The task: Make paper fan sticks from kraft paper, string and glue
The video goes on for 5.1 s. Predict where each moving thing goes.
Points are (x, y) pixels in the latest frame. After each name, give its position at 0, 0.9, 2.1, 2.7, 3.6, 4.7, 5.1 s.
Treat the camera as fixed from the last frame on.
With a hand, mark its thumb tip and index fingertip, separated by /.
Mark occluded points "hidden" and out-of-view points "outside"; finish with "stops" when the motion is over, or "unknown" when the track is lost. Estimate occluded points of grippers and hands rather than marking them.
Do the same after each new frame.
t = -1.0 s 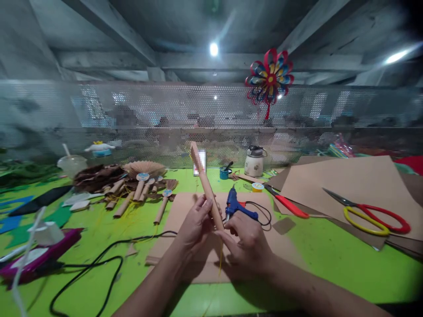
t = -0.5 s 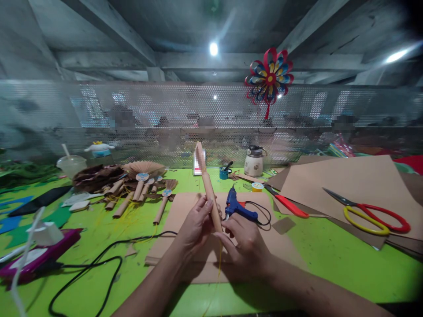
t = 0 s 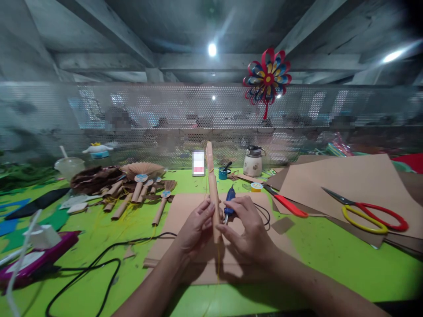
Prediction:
pleated kraft paper fan: (210, 157) (211, 156) (219, 158) (221, 158) (225, 160) (226, 163) (221, 164)
thin yellow string: (219, 262) (220, 264) (220, 265) (220, 265) (220, 268) (217, 270) (219, 272)
right hand: (221, 227)/(224, 207) (219, 231)/(218, 203) (222, 227)/(222, 199) (222, 224)/(222, 198) (225, 222)/(226, 194) (225, 221)/(224, 197) (218, 234)/(221, 201)

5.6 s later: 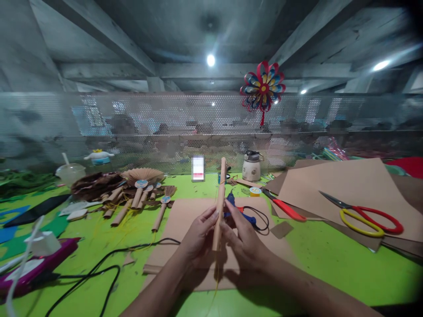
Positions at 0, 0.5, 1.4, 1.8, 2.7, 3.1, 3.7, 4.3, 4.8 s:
pleated kraft paper fan: (223, 170) (218, 173) (196, 173) (195, 167) (198, 196) (203, 200) (200, 216) (202, 191) (198, 176)
rolled kraft paper tube: (219, 218) (221, 213) (212, 212) (217, 208) (242, 208) (246, 206) (245, 217) (239, 204) (235, 198)
thin yellow string: (217, 278) (218, 275) (222, 267) (226, 266) (273, 248) (282, 248) (282, 250) (270, 233) hidden
left hand: (222, 214)/(226, 205) (227, 217)/(229, 206) (216, 211)/(214, 211) (181, 196)/(183, 198) (154, 198)/(156, 199) (156, 196)/(157, 195) (182, 195)/(181, 199) (175, 192)/(180, 198) (172, 193)/(173, 194)
right hand: (222, 225)/(222, 201) (221, 228)/(221, 201) (219, 233)/(220, 209) (225, 225)/(224, 203) (268, 215)/(249, 195) (274, 211)/(254, 191) (271, 221)/(251, 201) (255, 212)/(245, 192) (247, 204)/(238, 190)

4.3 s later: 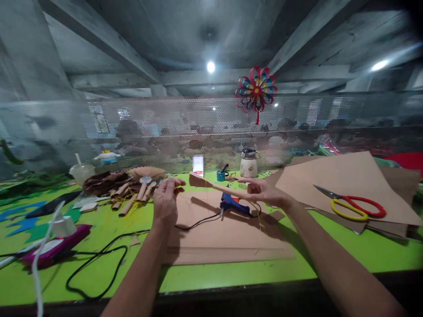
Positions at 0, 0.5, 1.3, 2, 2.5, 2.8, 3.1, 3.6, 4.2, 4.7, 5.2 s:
pleated kraft paper fan: (199, 181) (195, 167) (166, 194) (202, 143) (208, 136) (191, 156) (186, 163) (205, 162) (239, 179) (228, 168) (208, 160)
rolled kraft paper tube: (233, 193) (229, 187) (209, 201) (234, 173) (238, 169) (215, 190) (209, 201) (211, 208) (226, 208) (218, 207) (213, 209)
thin yellow string: (260, 217) hidden hidden (252, 224) hidden hidden hidden hidden (257, 181) (251, 180) (223, 161)
left hand: (175, 178)/(179, 185) (172, 181)/(173, 184) (151, 186)/(155, 187) (191, 194)/(191, 194) (173, 189)/(169, 182) (206, 188)/(207, 185) (204, 188)/(208, 188) (214, 196)/(212, 197) (229, 212)/(226, 209) (224, 204)/(222, 201) (213, 194)/(216, 193)
right hand: (247, 198)/(238, 182) (239, 192)/(231, 179) (231, 208)/(221, 199) (250, 183)/(244, 173) (253, 180)/(247, 169) (226, 199)/(225, 184) (216, 213)/(215, 194) (227, 199)/(223, 194) (269, 163)/(264, 173) (261, 170)/(260, 179) (230, 197)/(230, 208)

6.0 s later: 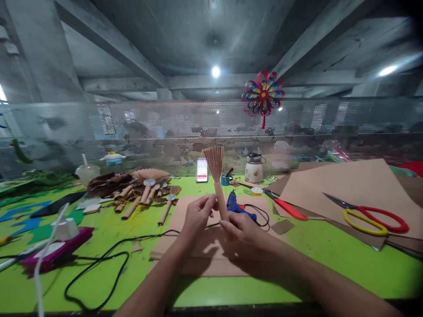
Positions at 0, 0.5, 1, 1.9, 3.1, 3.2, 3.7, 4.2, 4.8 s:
pleated kraft paper fan: (214, 164) (201, 173) (204, 169) (212, 167) (189, 176) (174, 183) (167, 198) (208, 202) (212, 207)
rolled kraft paper tube: (223, 208) (217, 220) (219, 218) (220, 219) (227, 208) (229, 206) (228, 206) (227, 193) (226, 201)
thin yellow string: (204, 153) (187, 167) hidden hidden (157, 164) (145, 165) (156, 177) (200, 165) (212, 160)
left hand: (214, 196)/(218, 202) (200, 191)/(202, 185) (209, 193)/(208, 211) (213, 192)/(223, 190) (127, 151)/(135, 153) (125, 154)/(133, 153) (141, 160)/(149, 160) (189, 147)/(199, 148) (200, 142)/(212, 142)
right hand: (222, 225)/(223, 230) (221, 245)/(226, 249) (220, 245)/(223, 245) (217, 232)/(214, 237) (239, 215)/(236, 225) (241, 216)/(238, 226) (238, 214)/(235, 219) (216, 214)/(220, 198) (218, 223)/(212, 214)

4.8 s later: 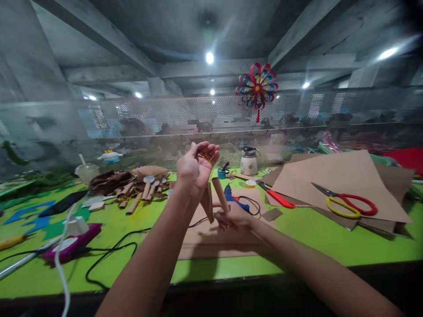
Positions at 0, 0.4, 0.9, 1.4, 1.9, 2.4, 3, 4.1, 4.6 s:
pleated kraft paper fan: (208, 203) (212, 201) (218, 193) (220, 189) (222, 187) (207, 183) (185, 175) (203, 152) (190, 152)
rolled kraft paper tube: (221, 195) (224, 197) (229, 191) (231, 187) (231, 188) (226, 189) (230, 191) (227, 182) (235, 188)
thin yellow string: (206, 160) (204, 158) (196, 161) hidden hidden hidden (194, 208) hidden (210, 210)
left hand: (194, 144)/(205, 145) (193, 143)/(203, 143) (186, 146)/(189, 154) unknown
right hand: (214, 215)/(209, 207) (216, 220)/(214, 217) (219, 209)/(222, 209) (222, 203)/(229, 204) (222, 207)/(227, 209) (223, 205)/(221, 202) (236, 208)/(226, 205) (226, 205)/(221, 202) (236, 212)/(235, 208)

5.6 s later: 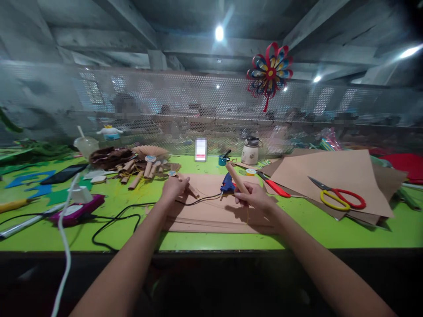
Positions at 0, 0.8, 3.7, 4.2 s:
pleated kraft paper fan: (185, 184) (187, 195) stops
rolled kraft paper tube: (237, 180) (239, 181) (240, 187) (240, 189)
left hand: (190, 178)/(182, 182) (227, 189)/(228, 196) (208, 172)/(209, 178) (205, 173)/(206, 180)
right hand: (234, 195)/(235, 193) (237, 196)/(237, 193) (243, 199)/(236, 193) (244, 201)/(239, 198)

